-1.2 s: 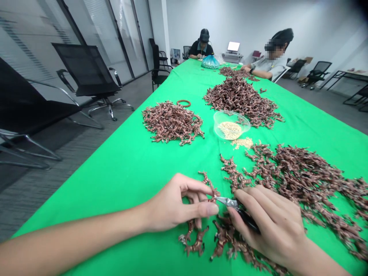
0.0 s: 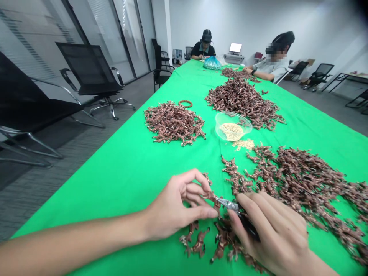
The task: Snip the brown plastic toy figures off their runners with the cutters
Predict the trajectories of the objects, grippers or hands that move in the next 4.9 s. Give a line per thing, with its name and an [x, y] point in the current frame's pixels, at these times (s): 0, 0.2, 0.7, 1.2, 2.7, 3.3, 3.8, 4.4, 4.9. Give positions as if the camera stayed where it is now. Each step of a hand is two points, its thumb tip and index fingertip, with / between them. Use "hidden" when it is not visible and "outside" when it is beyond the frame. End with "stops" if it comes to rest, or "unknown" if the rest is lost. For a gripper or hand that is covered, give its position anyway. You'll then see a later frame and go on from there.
black-handled metal cutters: [237, 212] [236, 213] [236, 215] [237, 215] [232, 219] [236, 213] [247, 202] [241, 209] [235, 223]
brown plastic toy deer: [213, 199] [209, 202] [210, 205] [212, 201] [213, 198] [212, 195] [204, 185] [199, 187] [183, 146]
left hand: [221, 219]/[208, 194] [221, 218]/[204, 202] [214, 217]/[201, 211] [211, 214]/[205, 212] [216, 222]/[209, 214] [211, 213]/[210, 204] [204, 184]/[211, 179] [202, 180]/[208, 186] [186, 141]/[193, 143]
right hand: [231, 211]/[237, 200] [229, 214]/[235, 201] [231, 217]/[236, 205] [232, 216]/[236, 204] [227, 218]/[229, 207] [231, 212]/[233, 201] [242, 203]/[242, 192] [235, 211]/[232, 200] [231, 226]/[225, 216]

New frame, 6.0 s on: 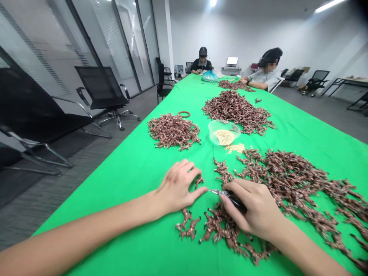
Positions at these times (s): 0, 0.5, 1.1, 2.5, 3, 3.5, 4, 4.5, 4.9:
brown plastic toy deer: [199, 181] [199, 173] [198, 185] [206, 188] [204, 184] [205, 188] [205, 189] [205, 193] [205, 186]
left hand: [207, 190]/[201, 177] [201, 175]/[199, 171] [209, 192]/[207, 179] [208, 200]/[211, 191] [206, 195]/[208, 189] [205, 199]/[206, 192] [206, 199]/[208, 195] [209, 205]/[211, 200] [207, 198]/[210, 193]
right hand: [224, 199]/[224, 194] [225, 194]/[224, 189] [221, 199]/[220, 196] [221, 199]/[223, 205] [223, 195]/[221, 193] [222, 202]/[224, 190] [222, 204]/[223, 195] [222, 199]/[219, 200] [224, 198]/[221, 189]

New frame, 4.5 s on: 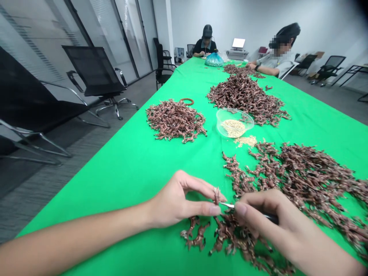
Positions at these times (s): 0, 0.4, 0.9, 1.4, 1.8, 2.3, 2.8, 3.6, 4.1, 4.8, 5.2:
black-handled metal cutters: [250, 212] [245, 202] [244, 205] [250, 208] [245, 203] [241, 204] [249, 214] [239, 203] [237, 205] [246, 211] [249, 206]
brown plastic toy deer: [217, 198] [217, 189] [217, 192] [216, 192] [215, 189] [216, 191] [216, 198] [214, 190] [214, 191] [216, 196] [214, 191]
left hand: [224, 215]/[225, 206] [220, 205]/[223, 197] [219, 207]/[221, 198] [221, 206]/[223, 196] [220, 202]/[220, 196] [219, 208]/[220, 200] [220, 216]/[224, 207] [217, 205]/[217, 199] [217, 207]/[218, 203] [216, 211]/[221, 202] [216, 209]/[218, 198]
right hand: [241, 207]/[234, 206] [241, 203]/[238, 194] [239, 208]/[236, 200] [238, 203]/[237, 208] [237, 204]/[241, 191] [235, 209]/[242, 197] [237, 213]/[235, 214] [234, 208]/[237, 195] [235, 208]/[240, 202] [238, 208]/[230, 203] [240, 206]/[236, 199]

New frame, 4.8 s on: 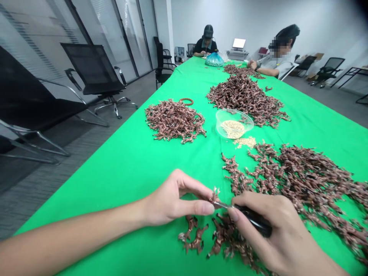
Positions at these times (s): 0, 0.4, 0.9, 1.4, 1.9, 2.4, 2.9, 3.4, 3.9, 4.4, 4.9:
black-handled metal cutters: [245, 215] [248, 209] [244, 206] [242, 207] [249, 203] [259, 177] [257, 185] [254, 198] [246, 201] [233, 187] [226, 162]
brown plastic toy deer: [215, 199] [213, 193] [213, 193] [212, 191] [209, 186] [206, 161] hidden hidden hidden hidden hidden
left hand: [215, 214]/[220, 205] [214, 212]/[217, 201] [215, 212]/[216, 202] [215, 209]/[216, 200] [214, 204]/[215, 193] [209, 172]/[211, 166] [186, 104]/[188, 101] [263, 219]/[242, 190] [249, 214]/[233, 206] [231, 193]/[224, 187] [223, 167]/[220, 166]
right hand: [236, 211]/[228, 206] [239, 209]/[235, 202] [238, 208]/[235, 196] [235, 211]/[231, 200] [240, 204]/[235, 195] [262, 179]/[256, 180] [264, 180]/[254, 188] [268, 198]/[248, 193] [253, 202]/[240, 196] [234, 194]/[232, 182] [224, 172]/[228, 161]

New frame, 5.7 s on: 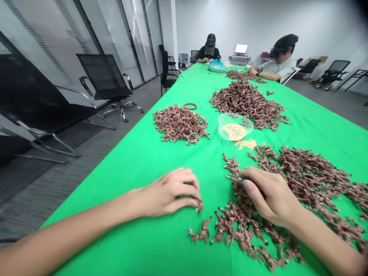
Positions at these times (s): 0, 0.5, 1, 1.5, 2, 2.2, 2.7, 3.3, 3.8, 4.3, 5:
black-handled metal cutters: [241, 181] [233, 194] [235, 190] [238, 184] [237, 185] [236, 186] [239, 189] [243, 192] [241, 182] [237, 184] [237, 186]
brown plastic toy deer: [199, 205] [199, 185] [211, 175] [215, 175] [216, 175] [215, 176] [216, 177] [216, 177] [210, 172] [215, 173] [214, 175]
left hand: [199, 208]/[203, 206] [202, 184]/[205, 191] [218, 186]/[217, 179] [221, 188]/[219, 178] [220, 189]/[220, 181] [221, 190]/[220, 182] [221, 190]/[224, 182] [222, 191]/[226, 181] [219, 182]/[217, 173] [220, 180]/[216, 172] [222, 189]/[215, 175]
right hand: [244, 184]/[238, 181] [232, 199]/[227, 192] [233, 195]/[229, 190] [236, 188]/[233, 180] [234, 189]/[232, 183] [233, 190]/[232, 184] [234, 190]/[233, 193] [233, 190]/[246, 206] [241, 184]/[244, 195] [235, 186]/[232, 180] [233, 187]/[231, 186]

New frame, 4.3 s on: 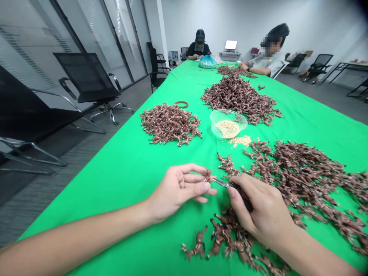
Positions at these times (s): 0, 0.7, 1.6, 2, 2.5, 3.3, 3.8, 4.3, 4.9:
black-handled metal cutters: [233, 188] [233, 191] [237, 186] [245, 180] [254, 182] [269, 163] [258, 161] [256, 158] [255, 166]
brown plastic toy deer: hidden hidden [229, 165] [229, 165] [229, 165] [229, 165] [229, 165] [218, 154] [217, 157]
brown plastic toy deer: [224, 161] [224, 161] [224, 161] [224, 161] [224, 161] [227, 161] [223, 160] [217, 153] [220, 153]
left hand: [214, 187]/[210, 176] [216, 197]/[209, 180] [212, 184]/[208, 175] [212, 187]/[212, 179] [185, 113]/[184, 108] [225, 171]/[231, 159] [218, 171]/[223, 162] [214, 155]/[213, 157] [230, 163]/[224, 171]
right hand: [231, 191]/[228, 184] [228, 192]/[226, 190] [234, 190]/[235, 181] [241, 182]/[238, 179] [241, 178]/[238, 183] [266, 160]/[260, 171] [259, 162]/[254, 171] [257, 162]/[257, 173] [254, 165]/[250, 174]

